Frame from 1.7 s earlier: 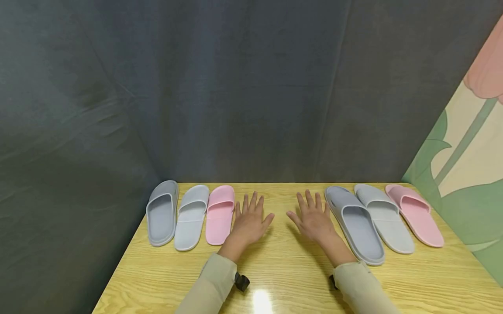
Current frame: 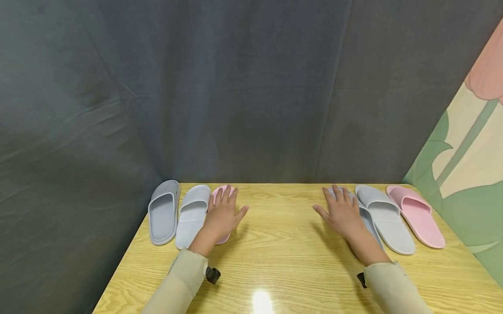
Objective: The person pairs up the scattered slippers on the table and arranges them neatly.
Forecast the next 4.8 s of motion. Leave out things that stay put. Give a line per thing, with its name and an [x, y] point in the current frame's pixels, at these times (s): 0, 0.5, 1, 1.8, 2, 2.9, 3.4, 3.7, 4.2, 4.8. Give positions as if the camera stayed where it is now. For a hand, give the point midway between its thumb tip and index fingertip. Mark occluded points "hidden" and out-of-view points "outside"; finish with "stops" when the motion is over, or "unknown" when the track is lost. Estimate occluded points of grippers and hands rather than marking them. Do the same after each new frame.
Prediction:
right hand: [325, 197] [329, 197] [334, 198] [342, 199] [343, 200] [344, 203] stops

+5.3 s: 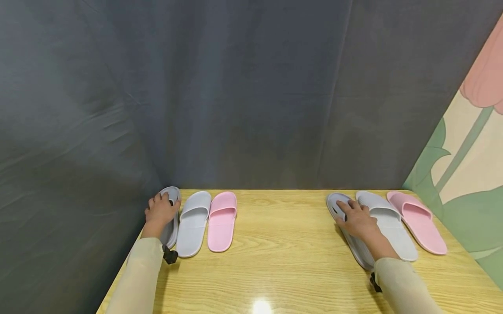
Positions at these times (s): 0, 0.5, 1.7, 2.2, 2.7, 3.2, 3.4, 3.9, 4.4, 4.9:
blue-gray slipper: [164, 219] [165, 218] [164, 218] [165, 218] [166, 217] [176, 217] [182, 216] [192, 216] [200, 215] [208, 215]
blue-gray slipper: [356, 232] [355, 232] [355, 230] [353, 228] [352, 225] [348, 224] [345, 223] [341, 223] [339, 223] [337, 222]
left hand: [178, 197] [177, 199] [174, 198] [175, 197] [177, 196] [188, 193] [193, 193] [203, 191] [212, 191] [220, 191]
right hand: [343, 210] [343, 210] [344, 206] [344, 203] [342, 201] [339, 199] [337, 198] [334, 198] stops

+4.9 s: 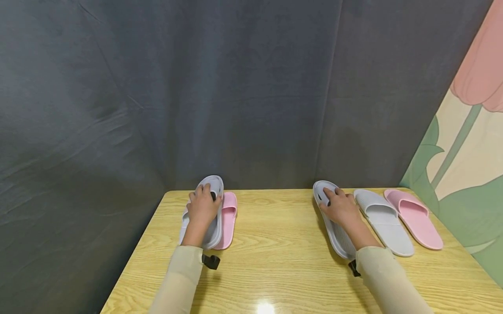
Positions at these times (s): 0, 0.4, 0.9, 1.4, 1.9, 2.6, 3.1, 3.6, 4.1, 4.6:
blue-gray slipper: [209, 214] [219, 213] [228, 213] [236, 214] [245, 215] [255, 217] [261, 218] [268, 219] [273, 221] [276, 221]
blue-gray slipper: [335, 219] [332, 219] [329, 219] [328, 218] [324, 218] [319, 219] [316, 219] [312, 220] stops
left hand: [220, 190] [229, 191] [239, 191] [248, 191] [257, 192] [267, 194] [273, 196] [279, 198] [285, 199] [287, 200]
right hand: [329, 196] [326, 195] [324, 195] [322, 195] [320, 194] [316, 195] [312, 196] [309, 196] stops

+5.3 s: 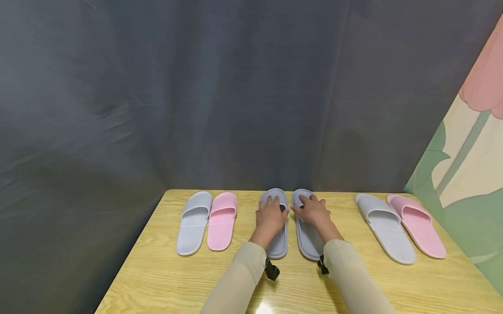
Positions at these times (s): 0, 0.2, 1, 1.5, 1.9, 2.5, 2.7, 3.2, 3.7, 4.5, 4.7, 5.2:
left hand: [288, 203] [289, 205] [290, 205] [287, 200] [275, 198] [258, 199] [252, 200] [243, 201] unknown
right hand: [302, 202] [303, 201] [302, 201] [304, 198] [308, 192] [323, 193] [327, 194] [344, 195] [361, 197] [369, 200] [372, 201] [381, 201]

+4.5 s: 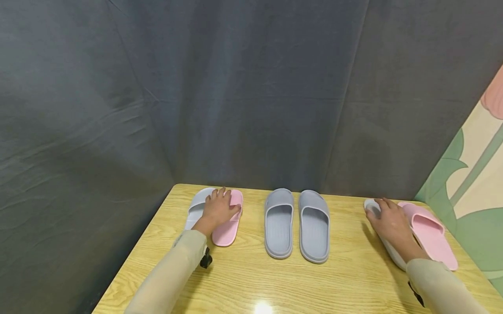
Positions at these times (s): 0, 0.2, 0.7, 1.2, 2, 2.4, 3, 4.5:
left hand: [240, 198] [240, 198] [242, 198] [244, 199] [240, 197] [236, 197] [229, 196] [220, 197]
right hand: [378, 206] [380, 206] [390, 207] [390, 209] [387, 211] [384, 210] [381, 210] [378, 209]

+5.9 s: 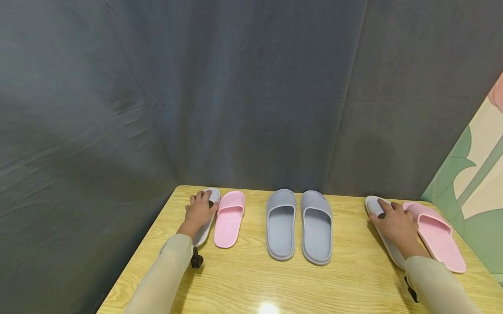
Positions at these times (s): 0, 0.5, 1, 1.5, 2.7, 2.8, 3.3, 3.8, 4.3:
pale gray slipper: [204, 218] [204, 217] [205, 216] [207, 215] [215, 217] [215, 217] [217, 219] [220, 219] [223, 220]
pale gray slipper: [395, 235] [391, 232] [391, 231] [386, 230] [375, 233] [374, 234] [372, 234] [370, 234] [365, 234]
left hand: [219, 197] [220, 195] [222, 193] [223, 193] [232, 194] [233, 194] [235, 194] [238, 195] [241, 197]
right hand: [381, 207] [379, 203] [379, 203] [375, 202] [363, 204] [362, 204] [360, 204] [358, 204] [355, 204]

